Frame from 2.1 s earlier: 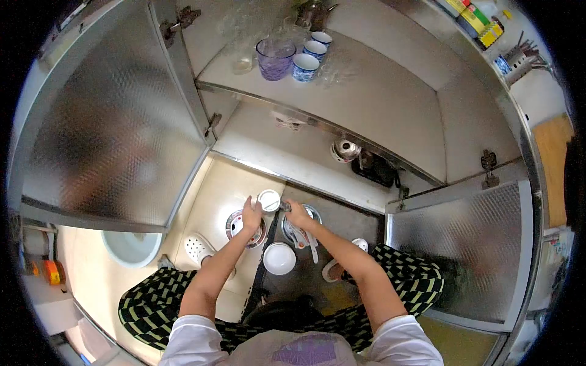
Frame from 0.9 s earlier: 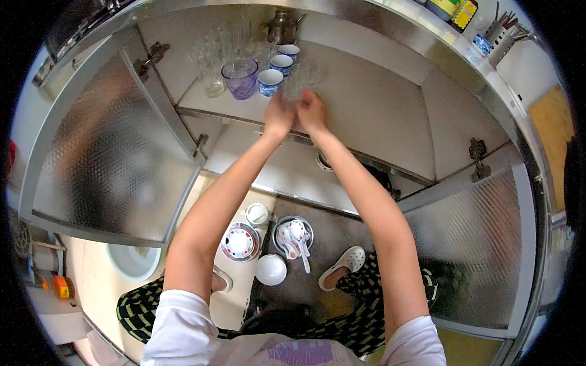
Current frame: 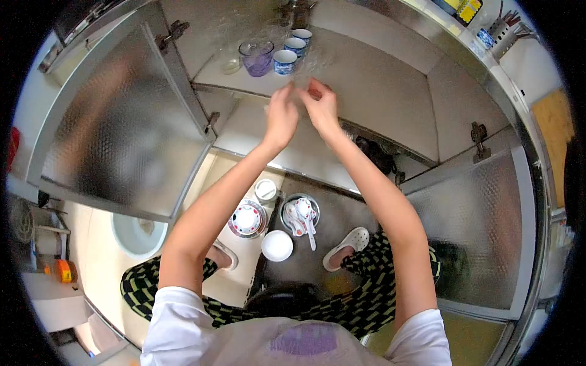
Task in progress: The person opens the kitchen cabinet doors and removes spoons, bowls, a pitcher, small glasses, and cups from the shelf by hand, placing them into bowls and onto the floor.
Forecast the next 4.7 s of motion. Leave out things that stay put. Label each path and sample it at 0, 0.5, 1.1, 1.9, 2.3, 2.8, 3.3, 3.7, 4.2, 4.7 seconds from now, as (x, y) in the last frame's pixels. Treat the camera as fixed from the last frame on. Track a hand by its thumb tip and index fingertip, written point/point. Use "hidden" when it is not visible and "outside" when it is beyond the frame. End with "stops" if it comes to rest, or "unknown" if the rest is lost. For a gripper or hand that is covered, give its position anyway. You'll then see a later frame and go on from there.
small clear shot glass: (299, 90) (256, 179) (238, 207) (237, 193) stops
left hand: (288, 103)/(289, 84) (241, 189)/(246, 181) (231, 215)/(233, 208) (231, 200)/(231, 191) (233, 197)/(231, 188) (232, 179)/(232, 170) (289, 120)/(288, 106) (313, 84)/(311, 70) (320, 76)/(317, 67) (322, 76)/(317, 64)
right hand: (300, 89)/(309, 80) (252, 186)/(259, 176) (236, 215)/(238, 205) (237, 195)/(237, 189) (240, 195)/(242, 187) (245, 192)/(243, 188) (309, 125)/(305, 116) (335, 83)/(337, 74) (331, 70)/(343, 55) (330, 69)/(339, 51)

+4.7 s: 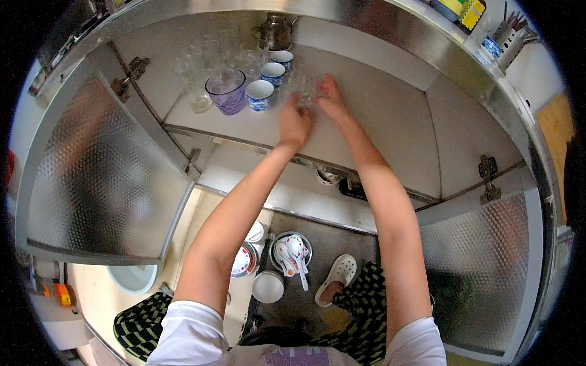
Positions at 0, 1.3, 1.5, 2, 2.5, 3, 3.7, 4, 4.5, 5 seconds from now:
small clear shot glass: (307, 99) (225, 210) (225, 231) (218, 244) (215, 237) stops
left hand: (304, 110)/(298, 96) (216, 218)/(221, 215) (214, 234)/(223, 234) (214, 246)/(215, 243) (211, 239)/(211, 237) (215, 238)/(215, 237) (205, 234)/(206, 231) (214, 207)/(219, 204) (293, 124)/(295, 118) (308, 105)/(301, 91)
right hand: (313, 99)/(324, 76) (226, 217)/(227, 206) (225, 234)/(225, 226) (219, 246)/(217, 241) (215, 244)/(215, 237) (218, 241)/(219, 234) (215, 243)/(214, 236) (232, 218)/(226, 210) (327, 132)/(320, 120) (321, 102)/(322, 93)

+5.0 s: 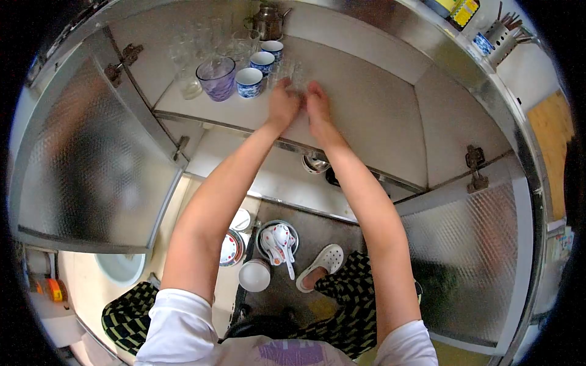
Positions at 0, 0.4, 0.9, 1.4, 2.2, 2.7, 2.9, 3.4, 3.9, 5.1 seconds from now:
small clear shot glass: (299, 82) (299, 88) (284, 99) (217, 182) (201, 231) stops
left hand: (295, 93)/(289, 80) (292, 92)/(294, 82) (263, 104)/(271, 95) (189, 191)/(196, 190) (192, 234)/(195, 233) (200, 234)/(202, 234) (202, 235)/(204, 235) (190, 233)/(192, 234) (198, 212)/(205, 211) (301, 91)/(298, 79)
right hand: (308, 91)/(310, 82) (304, 89)/(303, 78) (290, 111)/(289, 92) (210, 197)/(206, 182) (199, 236)/(198, 230) (205, 237)/(203, 231) (205, 237)/(205, 230) (208, 238)/(207, 234) (223, 215)/(217, 212) (314, 87)/(312, 81)

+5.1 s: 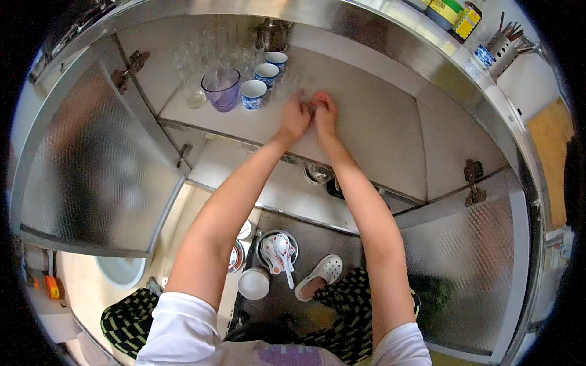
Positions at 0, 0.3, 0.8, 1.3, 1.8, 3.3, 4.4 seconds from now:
small clear shot glass: (307, 94) (304, 92) (311, 99) (295, 134) (214, 216) (198, 252) (195, 251)
left hand: (305, 103)/(302, 92) (301, 98)/(296, 86) (303, 96)/(305, 98) (291, 129)/(292, 132) (208, 224)/(211, 221) (195, 252)/(197, 250) (185, 248)/(190, 249)
right hand: (317, 99)/(315, 94) (310, 97)/(310, 86) (318, 94)/(314, 96) (307, 125)/(302, 126) (217, 218)/(219, 218) (199, 254)/(197, 249) (210, 252)/(209, 244)

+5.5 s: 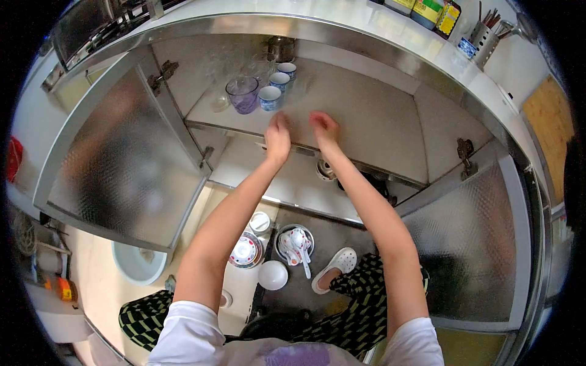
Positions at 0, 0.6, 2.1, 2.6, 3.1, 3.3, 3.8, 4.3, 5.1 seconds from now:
small clear shot glass: (295, 97) (296, 98) (241, 189) (223, 233) (239, 253) (240, 253) (243, 251) stops
left hand: (282, 116)/(284, 114) (296, 106)/(287, 92) (239, 194)/(235, 186) (224, 242)/(222, 237) (234, 256)/(235, 251) (235, 257)/(237, 250) (241, 255)/(241, 249) (229, 247)/(230, 244) (275, 142)/(278, 139)
right hand: (314, 122)/(310, 117) (304, 101)/(303, 96) (249, 194)/(251, 182) (230, 241)/(231, 233) (247, 253)/(244, 246) (245, 253)/(244, 246) (247, 253)/(246, 245) (247, 247)/(246, 242) (302, 142)/(295, 139)

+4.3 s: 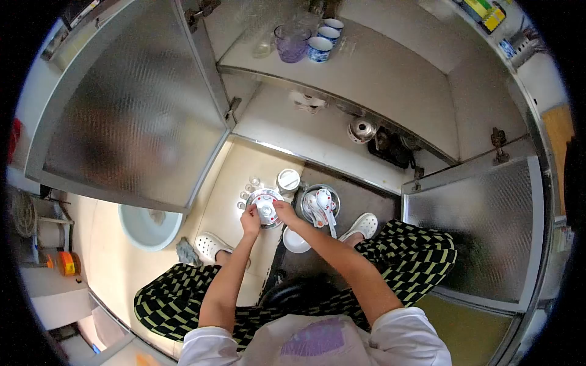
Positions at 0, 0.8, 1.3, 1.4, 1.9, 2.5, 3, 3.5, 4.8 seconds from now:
small clear shot glass: (346, 49) (346, 49) (346, 49) (346, 49) (348, 49) (356, 67) (313, 123) (260, 205) (241, 218)
left hand: (255, 208)/(255, 204) (338, 93)/(338, 91) (353, 63)/(346, 51) (353, 62)/(344, 48) (356, 58)/(344, 44) (350, 71)/(352, 59) (303, 140)/(308, 124) (252, 214)/(253, 206) (239, 221)/(238, 216)
right hand: (275, 208)/(272, 202) (362, 98)/(354, 94) (362, 63)/(359, 58) (363, 59)/(361, 55) (358, 50)/(356, 47) (366, 71)/(360, 68) (326, 129)/(322, 121) (267, 209)/(265, 202) (243, 221)/(242, 214)

